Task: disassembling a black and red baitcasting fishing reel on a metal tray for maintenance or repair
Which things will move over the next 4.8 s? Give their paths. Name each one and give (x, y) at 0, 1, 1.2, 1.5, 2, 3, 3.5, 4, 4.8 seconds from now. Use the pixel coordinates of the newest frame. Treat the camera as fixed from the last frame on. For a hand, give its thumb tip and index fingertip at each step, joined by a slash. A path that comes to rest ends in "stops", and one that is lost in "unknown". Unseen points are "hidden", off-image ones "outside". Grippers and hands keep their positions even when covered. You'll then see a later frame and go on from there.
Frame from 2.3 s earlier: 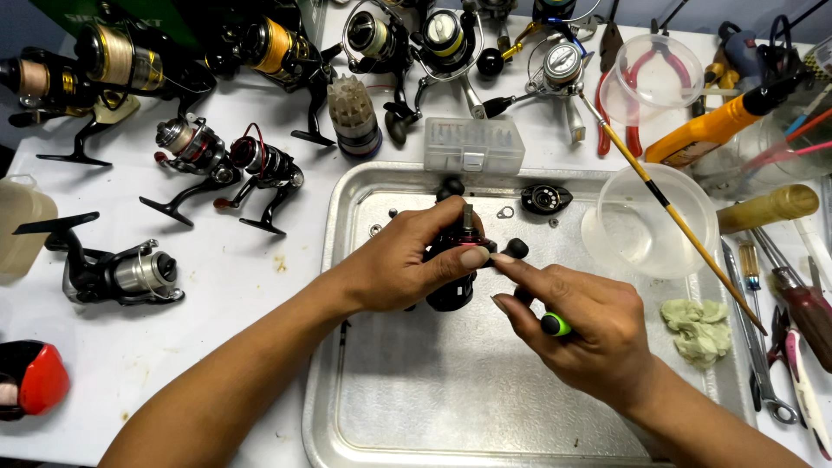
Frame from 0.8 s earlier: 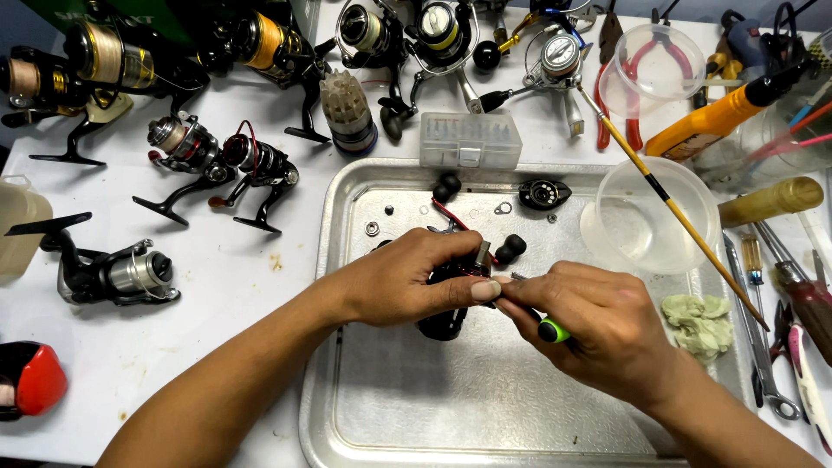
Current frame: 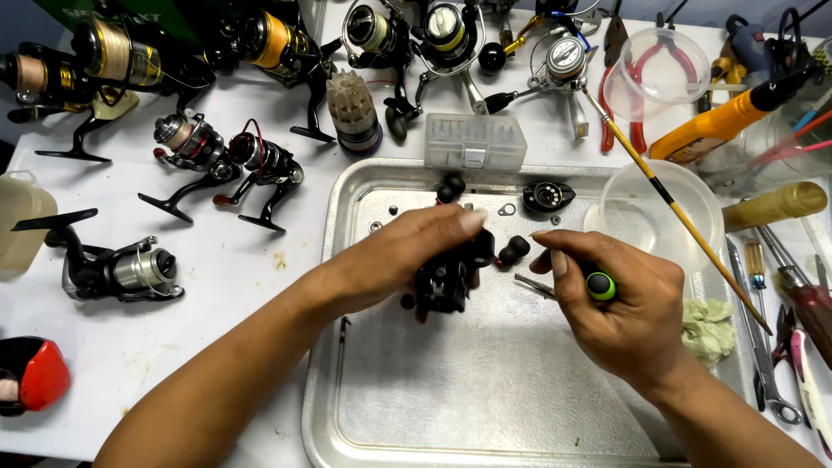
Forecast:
black baitcasting reel body: (449, 276) (438, 257) (437, 281) (443, 304) (447, 313) (449, 319) (398, 249) (373, 235) (457, 237)
green-handled screwdriver: (594, 281) (506, 307) (493, 310) (497, 314) (505, 324) stops
left hand: (477, 218)/(498, 255) (443, 186)/(489, 232) (447, 223)/(493, 264) (439, 272)/(490, 302) (457, 289)/(496, 309) (466, 299)/(511, 299) (382, 196)/(450, 219) (352, 181)/(419, 200) (416, 186)/(472, 185)
right hand: (556, 254)/(541, 240) (489, 319)/(485, 296) (482, 322)/(497, 301) (474, 327)/(474, 239) (483, 325)/(476, 250) (477, 319)/(463, 270) (429, 325)/(436, 315) (378, 314)/(387, 310) (450, 324)/(506, 297)

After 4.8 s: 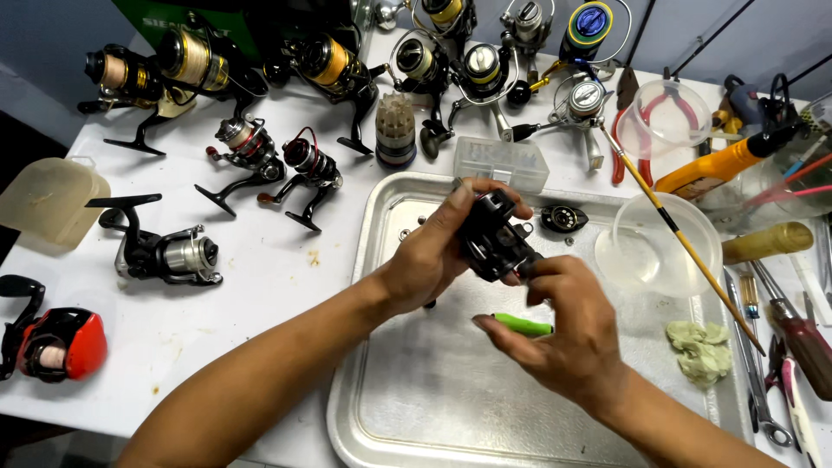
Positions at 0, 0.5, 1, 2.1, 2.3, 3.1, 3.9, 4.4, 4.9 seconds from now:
black baitcasting reel body: (494, 239) (579, 273) (562, 285) (568, 298) (566, 300) (565, 274) (557, 292) (542, 296) (540, 291)
left hand: (464, 192)/(510, 196) (539, 251)/(547, 242) (551, 334)/(558, 238) (558, 341)/(560, 269) (560, 341)/(562, 278) (536, 307)/(540, 229) (538, 292)/(536, 255) (530, 261)/(525, 259) (523, 258)/(522, 256)
right hand: (477, 320)/(531, 298) (580, 288)/(559, 228) (587, 255)/(541, 248) (584, 266)/(541, 259) (592, 273)/(544, 259) (561, 311)/(565, 236) (577, 292)/(549, 266) (554, 285)/(543, 277) (562, 276)/(537, 268)

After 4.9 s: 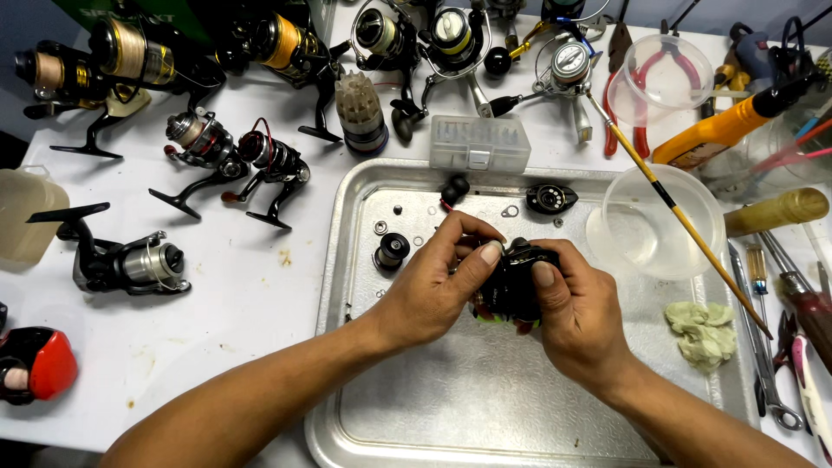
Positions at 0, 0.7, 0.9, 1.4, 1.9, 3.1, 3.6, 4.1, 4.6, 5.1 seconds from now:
black baitcasting reel body: (517, 283) (536, 277) (528, 260) (519, 260) (521, 256) (553, 253) (557, 250) (562, 258) (577, 269) (578, 276)
black reel side cover: hidden hidden hidden hidden hidden (470, 254) (459, 244) (481, 266) (495, 294) (491, 330)
left hand: (496, 250)/(497, 246) (521, 316)/(525, 243) (520, 299)/(511, 234) (526, 306)/(516, 236) (523, 296)/(519, 229) (502, 285)/(510, 210) (458, 232)/(506, 201) (465, 234)/(518, 233) (463, 266)/(527, 261) (466, 302)/(544, 311)
right hand: (539, 267)/(517, 257) (577, 232)/(528, 226) (567, 294)/(534, 213) (553, 245)/(529, 241) (546, 244)/(535, 231) (583, 236)/(561, 222) (611, 220)/(548, 236) (597, 218)/(521, 254) (587, 218)/(530, 259) (589, 224)/(520, 260)

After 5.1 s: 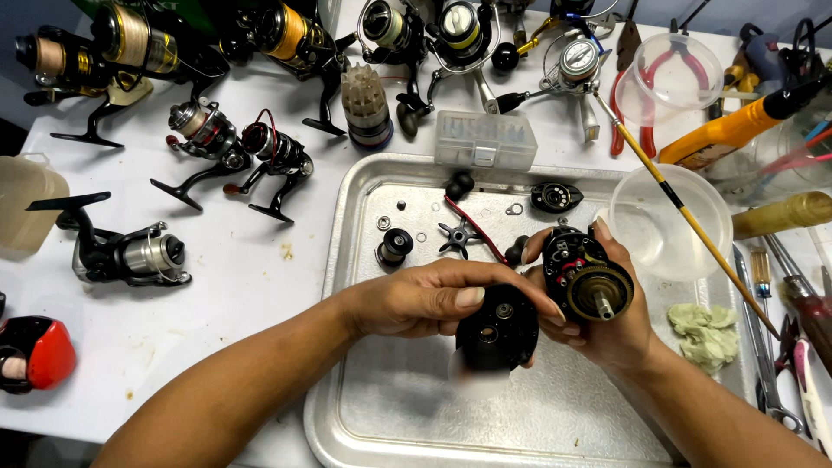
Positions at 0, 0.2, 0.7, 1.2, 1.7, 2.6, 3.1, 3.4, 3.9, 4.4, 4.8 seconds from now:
black baitcasting reel body: (585, 276) (584, 276) (585, 269) (585, 269) (579, 269) (568, 267) (562, 263) (553, 259) (544, 243) (540, 251) (541, 278)
black reel side cover: (498, 328) (498, 322) (472, 243) (470, 248) (445, 214) (478, 264) (481, 264) (475, 265) (468, 249) (452, 247) (452, 253)
left hand: (474, 299)/(551, 310) (483, 293)/(556, 305) (450, 200)/(519, 218) (450, 199)/(523, 232) (430, 162)/(496, 198) (474, 219)/(527, 251) (470, 222)/(529, 240) (488, 248)/(514, 240) (511, 299)/(500, 209) (503, 298)/(487, 213) (497, 310)/(495, 226)
right hand: (597, 223)/(527, 258) (596, 223)/(528, 257) (599, 219)/(535, 248) (601, 216)/(532, 252) (593, 218)/(530, 252) (591, 220)/(529, 249) (592, 218)/(525, 253) (593, 229)/(532, 254) (591, 244)/(544, 232) (584, 260)/(541, 225) (552, 314)/(535, 273)

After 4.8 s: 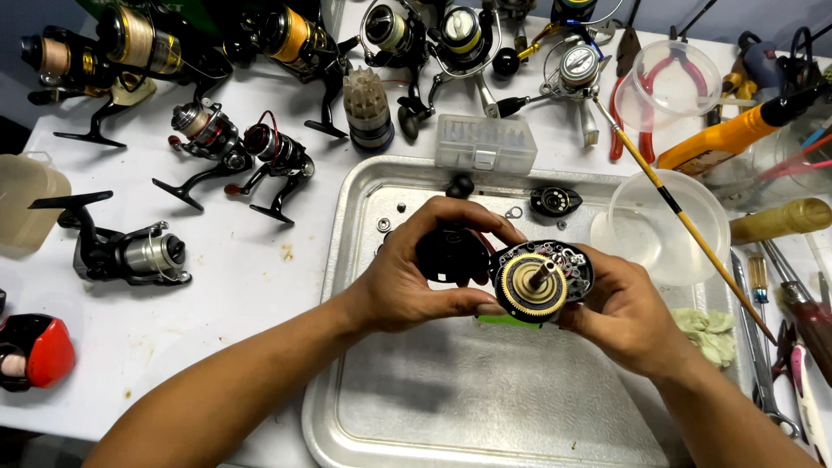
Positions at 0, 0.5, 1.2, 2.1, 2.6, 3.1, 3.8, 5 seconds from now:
black baitcasting reel body: (541, 279) (535, 295) (535, 307) (529, 296) (528, 293) (515, 318) (512, 312) (464, 242)
black reel side cover: (452, 254) (460, 263) (463, 271) (472, 282) (467, 284) (455, 291) (453, 286) (401, 240)
left hand: (496, 310)/(495, 227) (491, 321)/(516, 248) (493, 327)/(517, 252) (523, 348)/(536, 251) (521, 339)/(537, 246) (491, 344)/(531, 276) (489, 340)/(529, 273) (457, 277)/(464, 198)
right hand: (551, 315)/(535, 275) (534, 316)/(531, 253) (529, 346)/(527, 269) (518, 317)/(534, 254) (509, 322)/(545, 262) (558, 318)/(554, 295) (585, 287)/(585, 276) (509, 305)/(511, 296)

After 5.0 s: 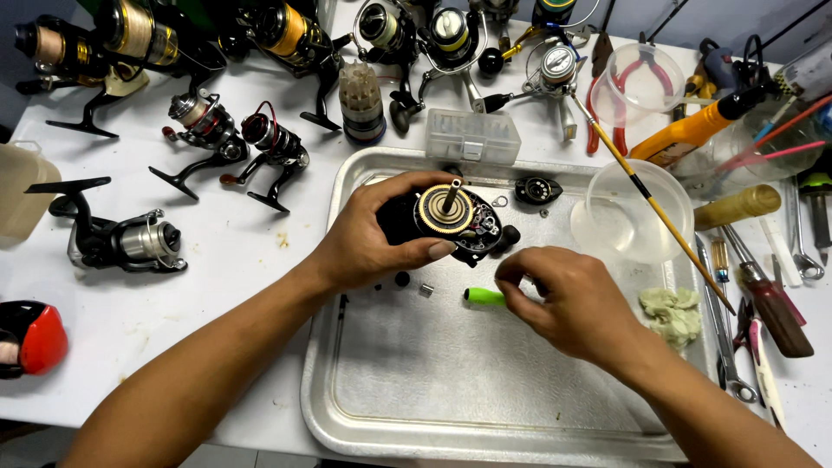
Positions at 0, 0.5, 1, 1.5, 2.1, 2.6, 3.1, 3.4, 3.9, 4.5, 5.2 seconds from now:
black baitcasting reel body: (458, 220) (456, 217) (466, 231) (482, 246) (487, 252) (474, 238) (474, 249) (481, 253) (488, 261) stops
black reel side cover: (399, 218) (398, 218) (409, 230) (425, 240) (433, 244) (417, 235) (416, 243) (423, 245) (433, 254) stops
green-handled screwdriver: (489, 296) (489, 296) (545, 302) (588, 279) hidden hidden (632, 307) stops
left hand: (452, 251)/(457, 180) (451, 248)/(452, 173) (459, 263)/(463, 191) (474, 280)/(478, 207) (488, 294)/(484, 215) (473, 272)/(470, 192) (472, 278)/(473, 199) (482, 283)/(480, 208) (480, 292)/(482, 219) stops
right hand: (498, 283)/(500, 275) (492, 273)/(486, 262) (528, 312)/(552, 302) (559, 280)/(581, 270) (513, 266)/(521, 259) (515, 253)/(517, 248) (502, 278)/(507, 271) (530, 262)/(533, 227) (475, 295)/(499, 237) (480, 291)/(498, 236) (477, 285)/(502, 237)

